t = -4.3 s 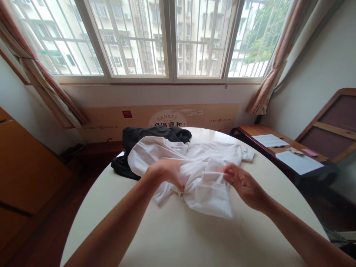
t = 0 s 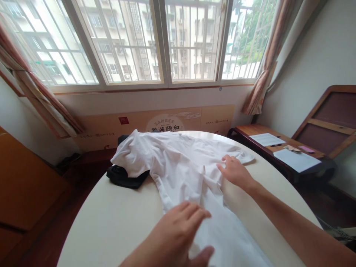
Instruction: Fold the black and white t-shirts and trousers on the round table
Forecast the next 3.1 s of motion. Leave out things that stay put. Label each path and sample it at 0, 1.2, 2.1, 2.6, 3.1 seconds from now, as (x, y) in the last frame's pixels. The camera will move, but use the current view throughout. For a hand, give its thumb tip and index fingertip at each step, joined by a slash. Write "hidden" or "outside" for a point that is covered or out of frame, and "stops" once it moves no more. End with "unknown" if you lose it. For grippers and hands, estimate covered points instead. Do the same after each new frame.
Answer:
white t-shirt: (192, 182) (186, 192) stops
right hand: (218, 164)/(220, 161) (214, 168)/(211, 159) (221, 161)/(218, 157) stops

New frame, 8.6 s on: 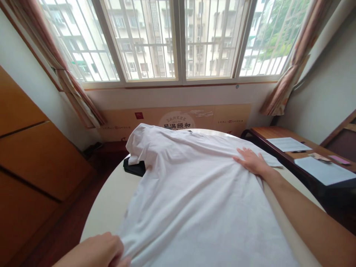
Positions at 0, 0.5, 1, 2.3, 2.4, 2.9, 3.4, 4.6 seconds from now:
white t-shirt: (200, 191) (199, 194) (195, 194) (198, 174) (198, 174) (198, 177) (197, 173) (193, 175)
right hand: (235, 156)/(238, 149) (216, 192)/(214, 174) (225, 193)/(221, 174) (223, 196)/(216, 174) (223, 195)/(216, 174) unknown

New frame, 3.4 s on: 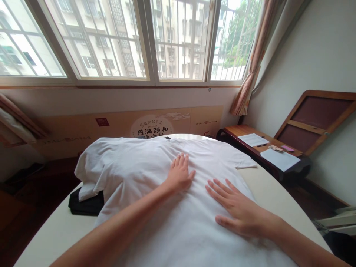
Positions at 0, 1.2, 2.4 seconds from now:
right hand: (215, 220)/(205, 188) (187, 147)/(190, 141) (221, 157)/(222, 151)

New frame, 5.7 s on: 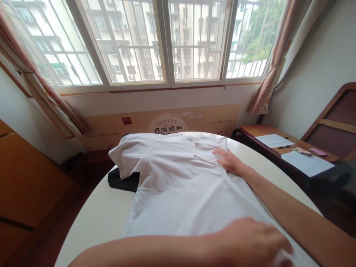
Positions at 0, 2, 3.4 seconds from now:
white t-shirt: (186, 191) (191, 178) (191, 179)
left hand: outside/(294, 257) (201, 131)/(196, 132) (189, 135)/(184, 126)
right hand: (219, 159)/(211, 153) (213, 152)/(215, 145) (214, 151)/(215, 144)

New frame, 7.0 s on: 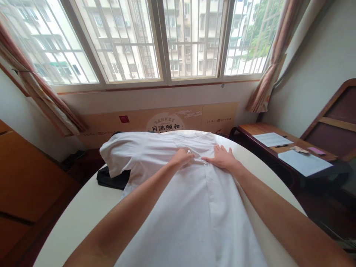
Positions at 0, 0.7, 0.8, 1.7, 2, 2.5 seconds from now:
white t-shirt: (181, 193) (182, 190) (182, 190) (179, 191) (176, 194) (174, 200)
left hand: (194, 158)/(192, 157) (185, 147)/(180, 142) (186, 147)/(184, 143) (201, 181)/(196, 181) (217, 215)/(209, 225) outside
right hand: (202, 157)/(214, 145) (200, 154)/(204, 145) (200, 155)/(204, 146) (201, 157)/(204, 146) stops

